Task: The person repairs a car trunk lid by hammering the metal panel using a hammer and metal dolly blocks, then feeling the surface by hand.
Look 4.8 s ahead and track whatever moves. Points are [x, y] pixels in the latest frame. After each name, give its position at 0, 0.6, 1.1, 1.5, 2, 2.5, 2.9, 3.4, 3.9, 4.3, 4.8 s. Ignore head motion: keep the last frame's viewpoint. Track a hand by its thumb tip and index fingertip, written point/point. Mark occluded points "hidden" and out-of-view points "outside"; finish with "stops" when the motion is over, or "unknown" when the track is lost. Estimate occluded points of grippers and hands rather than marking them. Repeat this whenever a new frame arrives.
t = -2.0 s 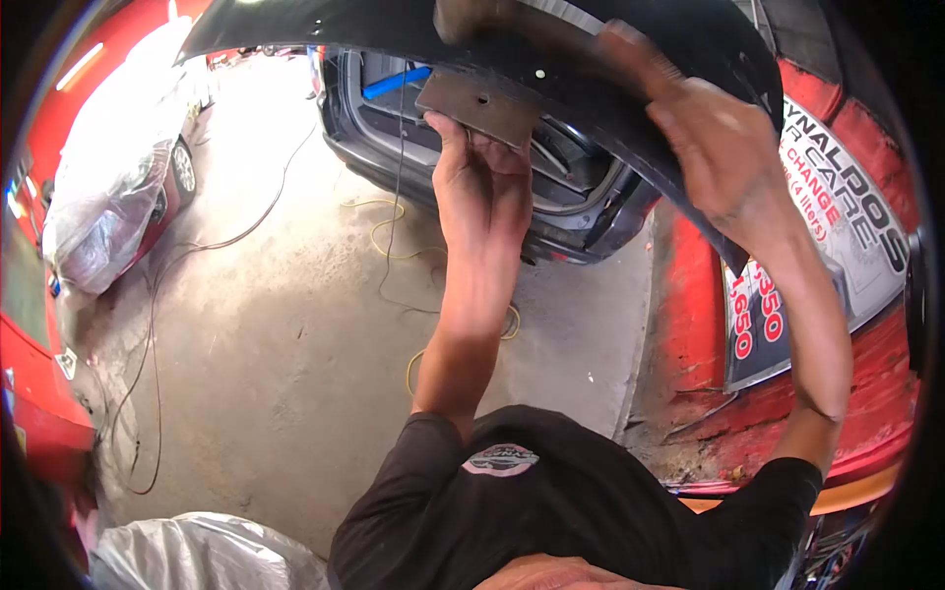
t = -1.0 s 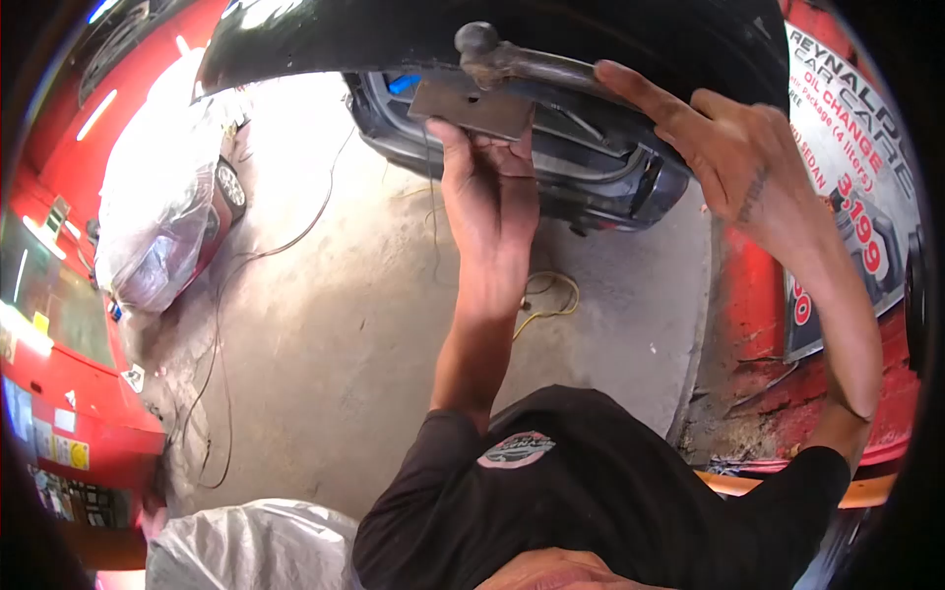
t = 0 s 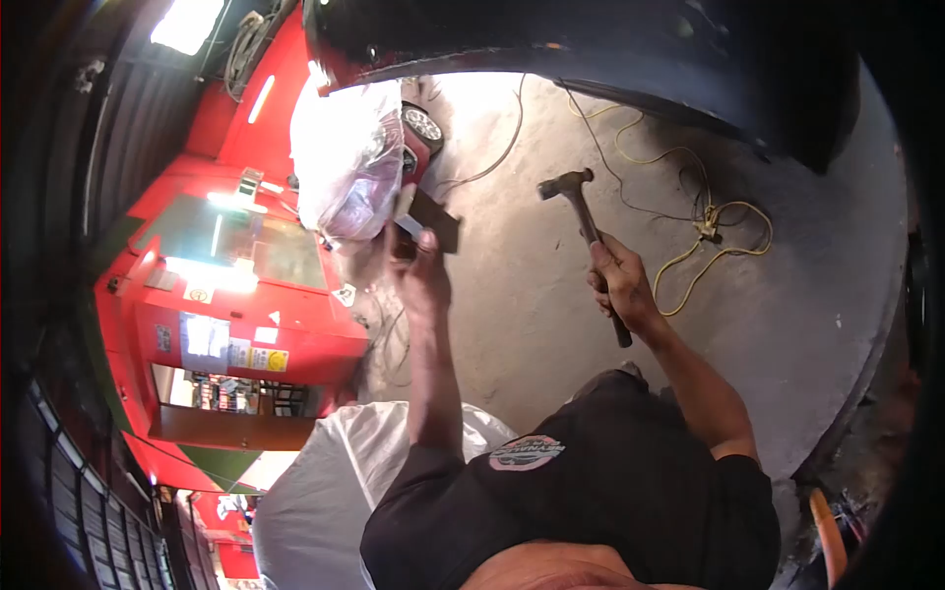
ball-peen hammer: [591, 236] [459, 157] [398, 112] [411, 106] [392, 106] [385, 111] [416, 102] [433, 108] [429, 114] [431, 120] [510, 126]
rectangular metal dolly block: [427, 220] [341, 87] [332, 90] [341, 93] [326, 91] [322, 91] [333, 95] [337, 89] [350, 85] [361, 85] [389, 78]
left hand: [430, 232]/[402, 198] [363, 105]/[323, 63] [350, 101]/[325, 66] [360, 99]/[325, 58] [344, 99]/[315, 62] [341, 95]/[317, 70] [349, 102]/[323, 71] [349, 93]/[332, 70] [370, 94]/[324, 48] [379, 100]/[357, 72] [408, 96]/[384, 59]
right hand: [595, 248]/[581, 239] [470, 173]/[453, 151] [414, 140]/[405, 108] [430, 135]/[423, 100] [406, 136]/[398, 106] [395, 135]/[390, 106] [414, 126]/[412, 94] [435, 136]/[427, 103] [444, 150]/[436, 110] [444, 166]/[435, 117] [470, 172]/[464, 119]

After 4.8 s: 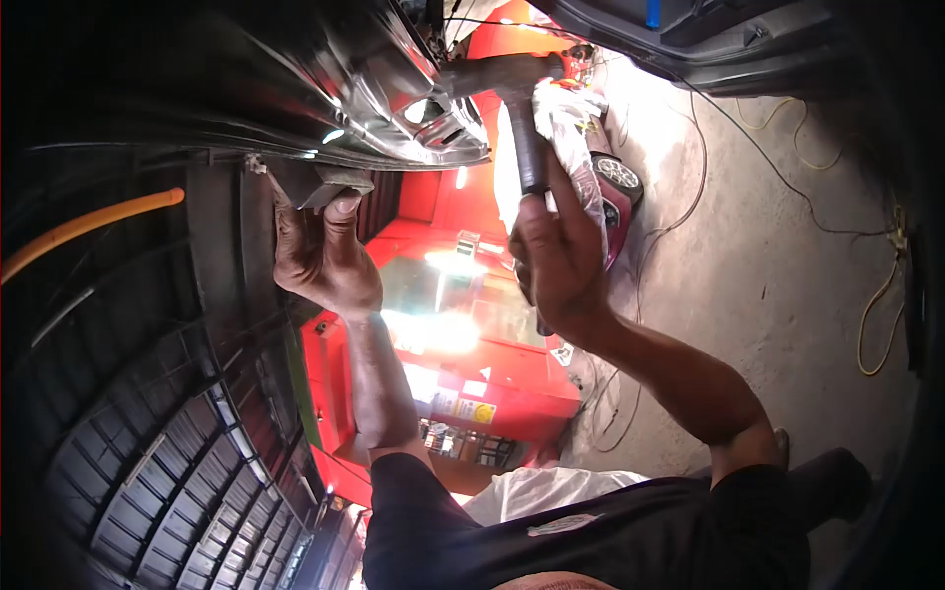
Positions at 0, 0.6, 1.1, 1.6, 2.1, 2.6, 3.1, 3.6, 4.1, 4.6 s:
ball-peen hammer: [530, 162] [429, 191] [434, 171] [438, 164] [441, 171] [655, 240] [796, 365] [869, 437] hidden hidden
rectangular metal dolly block: [317, 183] [301, 182] [260, 187] [250, 201] [320, 196] [441, 209] [777, 380] [845, 390] hidden hidden
left hand: [343, 189]/[310, 167] [334, 188]/[298, 167] [303, 197]/[218, 185] [289, 208]/[194, 191] [352, 200]/[298, 184] [450, 209]/[439, 202] [781, 394]/[781, 352] [328, 168]/[301, 115] [376, 95]/[379, 92] [220, 75]/[283, 99]
right hand: [478, 238]/[473, 175] [470, 245]/[462, 171] [476, 240]/[456, 145] [492, 244]/[482, 124] [466, 219]/[458, 164] [644, 256]/[643, 240] [787, 363]/[786, 353] [857, 440]/[856, 452] [877, 439]/[872, 451] unknown

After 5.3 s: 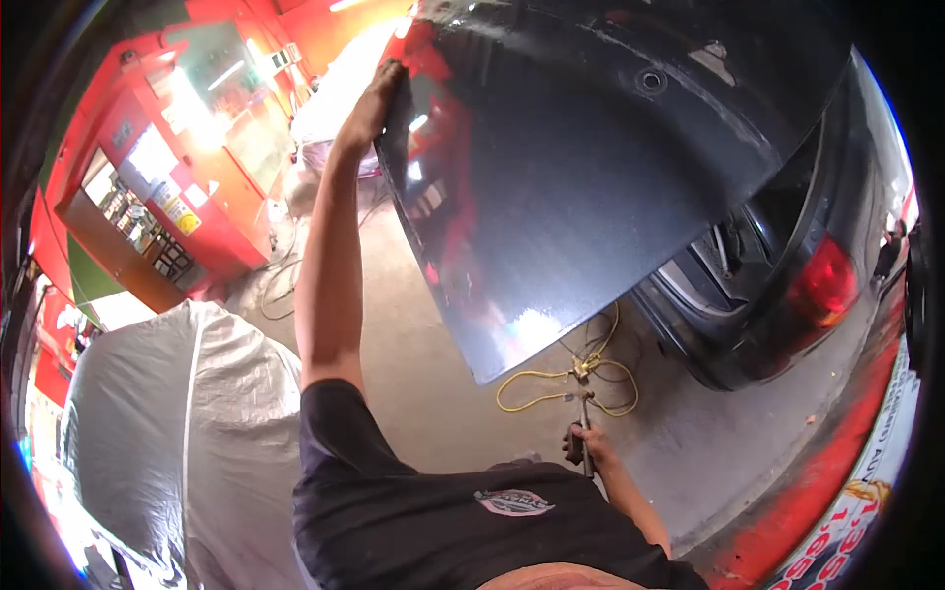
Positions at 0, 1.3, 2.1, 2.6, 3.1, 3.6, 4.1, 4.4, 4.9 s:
ball-peen hammer: [585, 425] [566, 281] [635, 268] [698, 211] [720, 230] [714, 267] [671, 284] [647, 290] [677, 215]
rectangular metal dolly block: [573, 444] [564, 305] [628, 276] [697, 234] [704, 231] [704, 231] [704, 231] hidden hidden
long curved metal pry bar: hidden hidden [721, 246] [721, 246] [717, 220] [712, 250] [649, 246] [592, 261] [668, 271]
left hand: [393, 70]/[403, 69] [353, 50]/[330, 51] [360, 260]/[353, 256] [591, 380]/[583, 377] [678, 311]/[673, 304] [677, 308]/[671, 307] [658, 353]/[645, 361] [666, 421]/[619, 402] [735, 413]/[727, 430]
right hand: [574, 426]/[571, 429] [575, 299]/[558, 282] [627, 276]/[629, 268] [697, 229]/[701, 214] [718, 246]/[725, 238] [704, 268]/[711, 268] [664, 293]/[659, 278] [653, 325]/[638, 287] [721, 249]/[669, 221]

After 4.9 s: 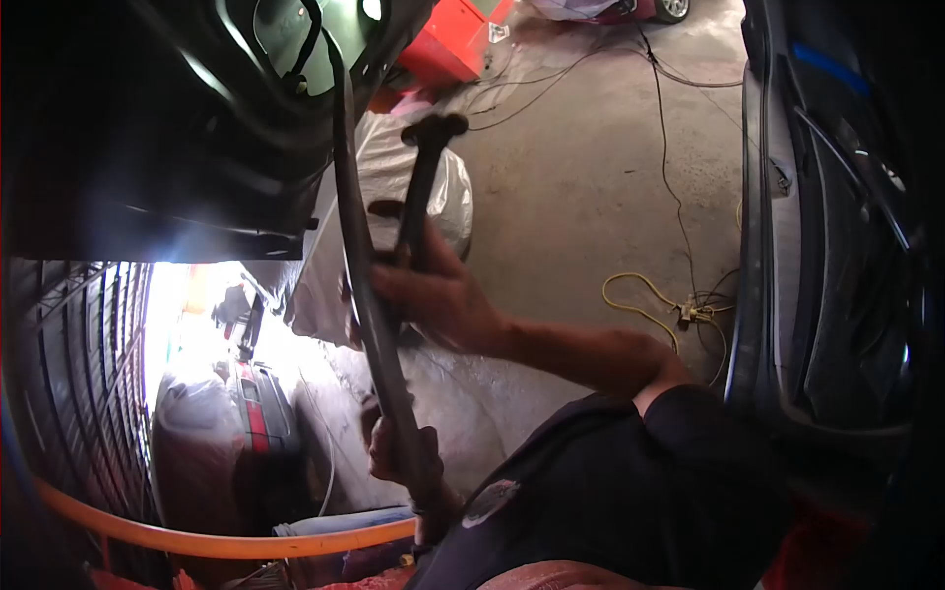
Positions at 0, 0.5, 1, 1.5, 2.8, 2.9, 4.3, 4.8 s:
ball-peen hammer: [415, 209] [421, 159] [557, 184] [469, 181] [404, 142] [448, 117] [389, 149] [468, 111]
long curved metal pry bar: [359, 258] [338, 181] [297, 117] [337, 65] [274, 68] [297, 59] [260, 93] [298, 107]
left hand: [405, 418]/[374, 407] [398, 342]/[368, 348] [320, 251]/[293, 237] [389, 197]/[357, 186] [208, 185]/[243, 207] [302, 173]/[304, 212] [196, 359]/[218, 341] [319, 399]/[288, 368]
right hand: [379, 276]/[376, 217] [396, 161]/[394, 143] [539, 199]/[527, 192] [473, 198]/[454, 188] [398, 175]/[409, 187] [422, 136]/[420, 149] [387, 185]/[389, 190] [434, 126]/[432, 133]

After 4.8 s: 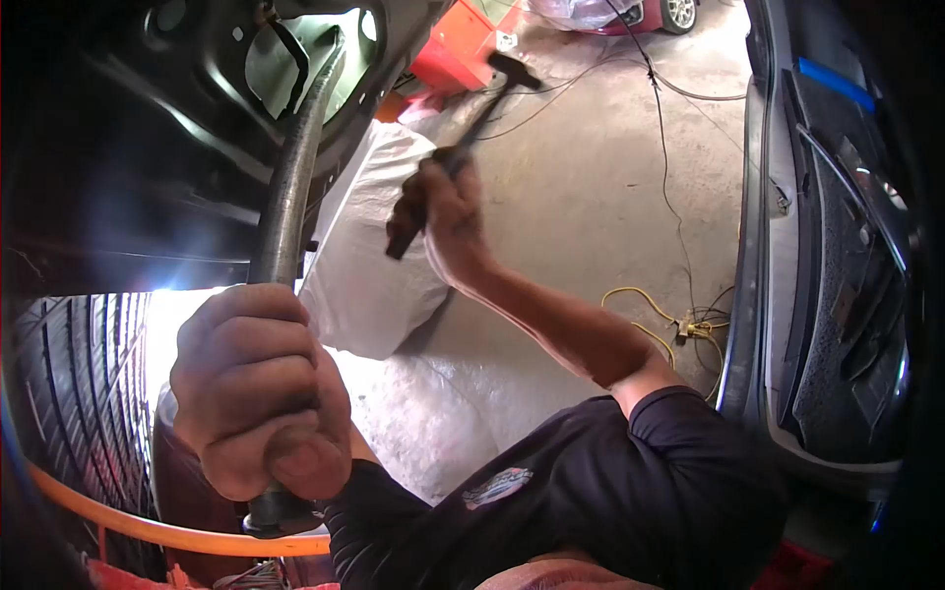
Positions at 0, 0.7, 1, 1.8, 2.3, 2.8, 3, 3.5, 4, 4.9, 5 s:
ball-peen hammer: [458, 150] [384, 192] [402, 160] [411, 147] [395, 163] [448, 137] [415, 151] [385, 155] [383, 172] [390, 168] [405, 152]
long curved metal pry bar: [288, 199] [283, 196] [291, 168] [280, 135] [255, 163] [274, 160] [273, 156] [293, 156] [262, 151] [285, 247] [292, 257]
left hand: [316, 442]/[293, 414] [254, 454]/[256, 433] [287, 374]/[248, 349] [222, 297]/[242, 320] [232, 389]/[241, 349] [277, 389]/[275, 352] [252, 396]/[252, 371] [281, 378]/[268, 353] [205, 467]/[220, 406] [333, 499]/[308, 480] [351, 498]/[321, 475]
right hand: [426, 165]/[424, 171] [382, 222]/[387, 222] [389, 201]/[395, 205] [400, 178]/[404, 178] [380, 201]/[385, 202] [405, 172]/[401, 177] [400, 180]/[401, 188] [381, 194]/[390, 198] [369, 204]/[376, 209] [380, 193]/[385, 199] [391, 184]/[398, 194]

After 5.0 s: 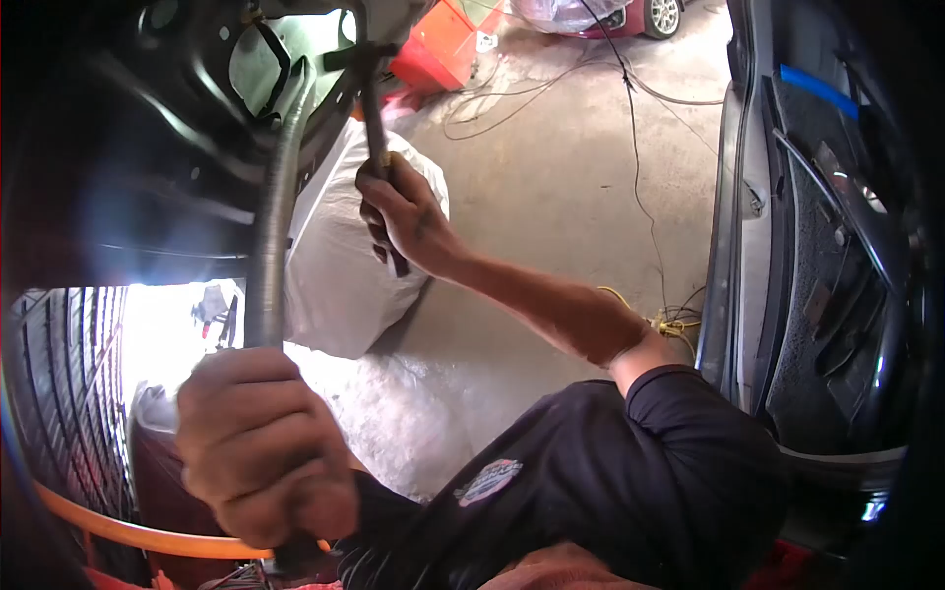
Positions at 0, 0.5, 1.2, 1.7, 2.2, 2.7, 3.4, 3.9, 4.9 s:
ball-peen hammer: [378, 152] [397, 162] [535, 273] [559, 364] [549, 385] [551, 385] [536, 387] [534, 398] [819, 312]
long curved metal pry bar: [269, 251] [375, 318] [466, 233] [535, 351] [525, 345] hidden hidden hidden [831, 327]
left hand: [323, 479]/[295, 458] [539, 407]/[509, 412] [279, 239]/[283, 222] [270, 116]/[289, 70] [346, 29]/[369, 34] [236, 221]/[246, 168] [367, 22]/[377, 2] [307, 83]/[315, 52] unknown
right hand: [364, 183]/[371, 192] [395, 176]/[374, 177] [519, 288]/[536, 285] [541, 383]/[562, 388] [532, 408]/[551, 415] [540, 407]/[564, 407] [519, 403]/[528, 413] [522, 397]/[530, 396] [806, 330]/[825, 316]

